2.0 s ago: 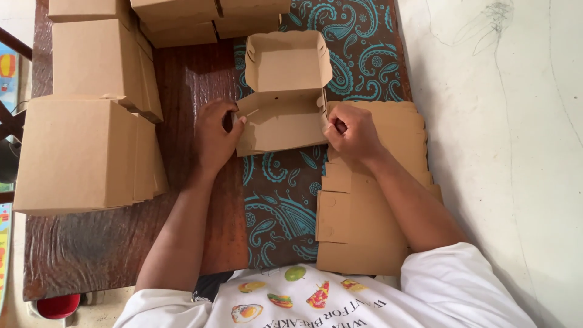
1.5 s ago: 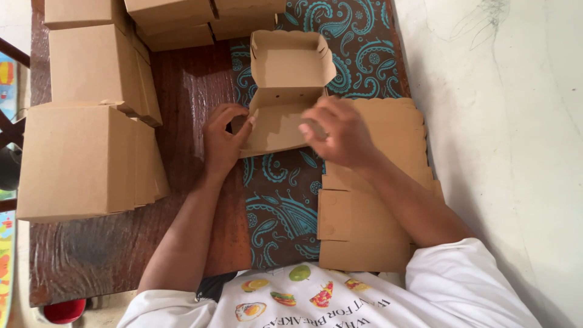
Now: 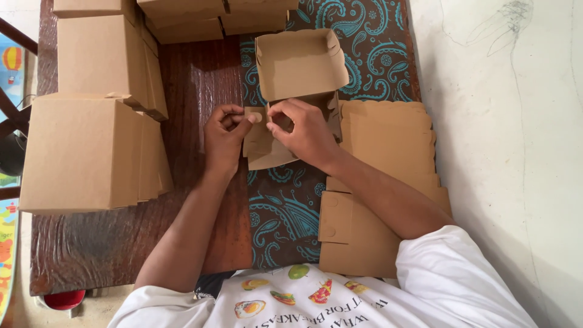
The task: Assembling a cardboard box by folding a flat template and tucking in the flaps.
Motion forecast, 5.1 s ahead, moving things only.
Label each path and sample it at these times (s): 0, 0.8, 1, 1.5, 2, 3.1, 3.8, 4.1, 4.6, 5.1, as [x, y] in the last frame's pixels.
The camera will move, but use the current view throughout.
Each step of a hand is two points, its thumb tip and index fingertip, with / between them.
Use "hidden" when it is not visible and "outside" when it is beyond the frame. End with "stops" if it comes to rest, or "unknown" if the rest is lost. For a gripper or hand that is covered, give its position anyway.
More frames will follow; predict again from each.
brown cardboard clamshell box: [297, 97] [293, 98] [295, 99] [294, 100] [294, 100] [294, 100] [292, 99] [290, 100] [292, 100] [288, 104]
left hand: [252, 116]/[242, 108] [253, 114]/[246, 110] [253, 115]/[247, 111] [254, 116]/[248, 113] [254, 116]/[247, 112] [252, 118]/[251, 116] [255, 119]/[256, 117] [256, 118]/[255, 117] [264, 119]/[261, 133] [264, 148]/[261, 159]
right hand: [269, 126]/[269, 116] [268, 130]/[260, 117] [270, 130]/[261, 117] [269, 133]/[258, 117] [271, 133]/[261, 118] [272, 136]/[265, 117] [272, 137]/[260, 117] [271, 139]/[257, 115] [269, 151]/[274, 141] [267, 173]/[287, 171]

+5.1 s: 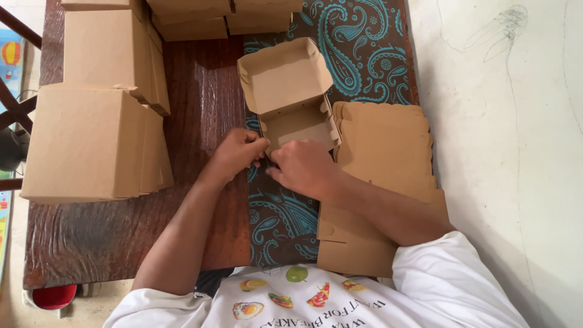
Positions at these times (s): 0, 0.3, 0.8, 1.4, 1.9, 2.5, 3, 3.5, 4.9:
brown cardboard clamshell box: [291, 103] [291, 104] [294, 101] [303, 97] [302, 99] [304, 98] [299, 99] [301, 98] [299, 93]
left hand: [265, 146]/[262, 157] [259, 146]/[258, 156] [267, 149]/[258, 165] [270, 139]/[270, 141] [270, 144]/[269, 148] [268, 139]/[269, 142] [270, 138]/[271, 140] [272, 141]/[271, 142] [269, 133]/[270, 135]
right hand: [269, 170]/[288, 169] [281, 158]/[286, 150] [283, 145]/[288, 151] [285, 144]/[277, 144] [283, 144]/[279, 144] [283, 144]/[281, 141] [278, 147]/[274, 144] [275, 146]/[276, 140] [279, 143]/[279, 138]

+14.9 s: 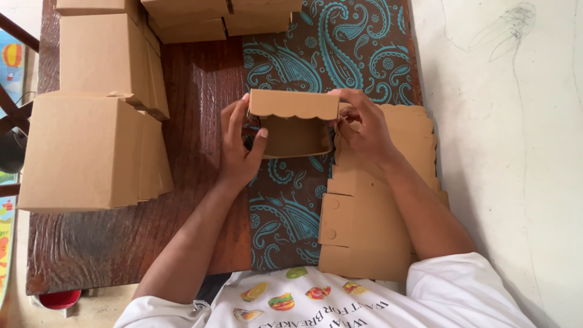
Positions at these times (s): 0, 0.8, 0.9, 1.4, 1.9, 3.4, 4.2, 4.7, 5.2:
left hand: [265, 130]/[247, 97] [274, 141]/[251, 97] [275, 138]/[253, 101] [274, 137]/[260, 107] [273, 137]/[249, 98] [270, 132]/[267, 111] [268, 133]/[255, 97] stops
right hand: [338, 117]/[337, 88] [324, 133]/[326, 104] [322, 137]/[323, 107] [319, 137]/[315, 112] [318, 142]/[314, 116] [318, 143]/[317, 120] [306, 137]/[315, 90] stops

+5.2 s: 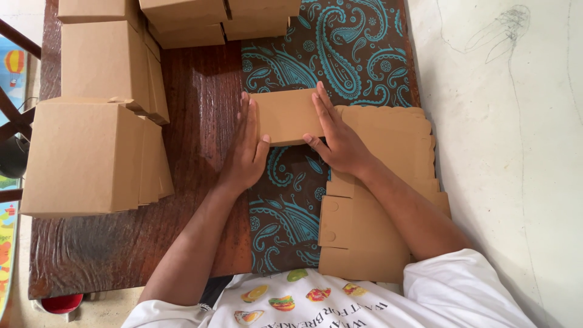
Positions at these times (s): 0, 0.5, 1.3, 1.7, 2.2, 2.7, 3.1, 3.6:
brown cardboard clamshell box: [287, 117] [288, 117] [297, 113] [311, 127] [255, 116] [41, 36] [73, 46] [85, 59]
left hand: [265, 136]/[254, 101] [271, 136]/[256, 104] [274, 145]/[254, 98] [290, 156]/[291, 129] [221, 216]/[168, 131] [54, 70]/[50, 37] [71, 86]/[38, 32] [64, 84]/[45, 33]
right hand: [303, 135]/[311, 93] [304, 136]/[315, 92] [318, 137]/[328, 85] [348, 113]/[321, 91] [354, 100]/[319, 96] [356, 99]/[316, 103] stops

